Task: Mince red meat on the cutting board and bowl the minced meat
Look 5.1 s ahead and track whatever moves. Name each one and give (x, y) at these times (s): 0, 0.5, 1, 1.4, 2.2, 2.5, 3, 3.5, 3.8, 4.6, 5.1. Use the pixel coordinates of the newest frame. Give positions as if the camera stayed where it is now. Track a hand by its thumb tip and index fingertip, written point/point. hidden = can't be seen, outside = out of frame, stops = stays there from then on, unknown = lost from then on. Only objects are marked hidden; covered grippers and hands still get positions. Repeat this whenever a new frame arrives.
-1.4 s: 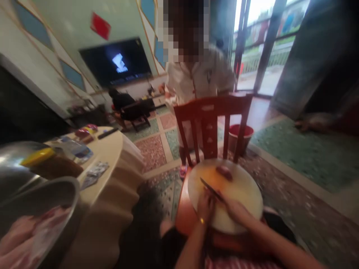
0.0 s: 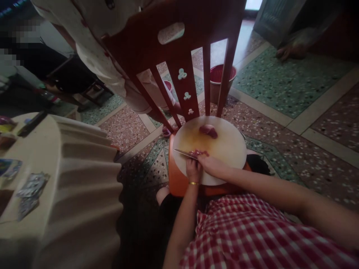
kitchen knife: (188, 155) (203, 157) (197, 154) (188, 155) (188, 156) (193, 157) (202, 158) (189, 154) (195, 157) stops
right hand: (205, 164)/(198, 156) (224, 168)/(217, 164) (218, 164)/(211, 157) (204, 162)/(197, 154) (206, 164)/(197, 157) (212, 166)/(203, 160) (225, 169)/(216, 164) (206, 163)/(198, 155) (214, 168)/(206, 161) (216, 169)/(207, 164) (213, 168)/(205, 162)

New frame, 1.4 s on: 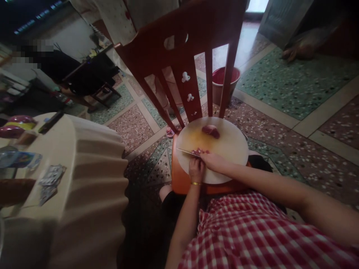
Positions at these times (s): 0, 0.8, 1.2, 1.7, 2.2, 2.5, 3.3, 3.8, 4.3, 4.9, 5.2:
kitchen knife: (190, 153) (191, 154) (196, 155) (204, 157) (191, 153) (198, 156) (200, 157) (198, 156) (206, 154) (194, 155) (195, 155)
right hand: (205, 160)/(199, 152) (207, 162)/(199, 155) (214, 164)/(205, 158) (226, 168)/(218, 162) (208, 161)/(200, 154) (216, 166)/(207, 159) (217, 167)/(209, 163) (214, 166)/(207, 160) (223, 166)/(219, 164) (211, 166)/(204, 159) (213, 167)/(205, 160)

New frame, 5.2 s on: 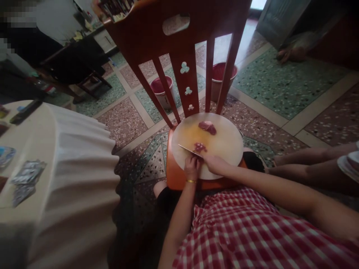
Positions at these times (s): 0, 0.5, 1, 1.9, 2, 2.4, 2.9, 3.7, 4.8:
kitchen knife: (191, 152) (199, 156) (184, 150) (193, 155) (188, 153) (199, 150) (190, 155) (201, 153) (190, 148)
right hand: (209, 163)/(201, 156) (220, 168)/(214, 164) (197, 159)/(193, 155) (210, 166)/(204, 161) (204, 163)/(198, 157) (216, 162)/(211, 156) (206, 164)/(200, 159) (216, 158)/(214, 157) (207, 155)/(198, 147)

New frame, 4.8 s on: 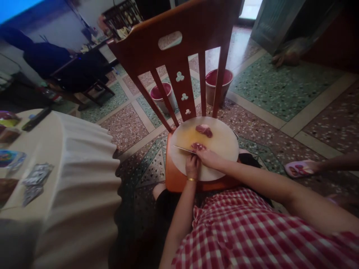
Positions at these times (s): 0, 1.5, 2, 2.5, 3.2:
kitchen knife: (187, 150) (185, 152) (195, 155) (193, 154) (184, 152)
right hand: (203, 156)/(194, 149) (201, 158)/(193, 150) (217, 164)/(204, 154) (210, 161)/(199, 153) (201, 159)/(193, 153)

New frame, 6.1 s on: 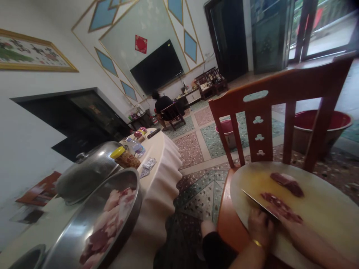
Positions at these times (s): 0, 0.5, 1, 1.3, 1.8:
kitchen knife: (263, 206) (279, 212) (257, 198) (276, 210) (255, 199)
right hand: (283, 224)/(268, 199) (326, 251)/(296, 218) (289, 225)/(273, 208) (326, 251)/(297, 222) (279, 221)/(272, 215)

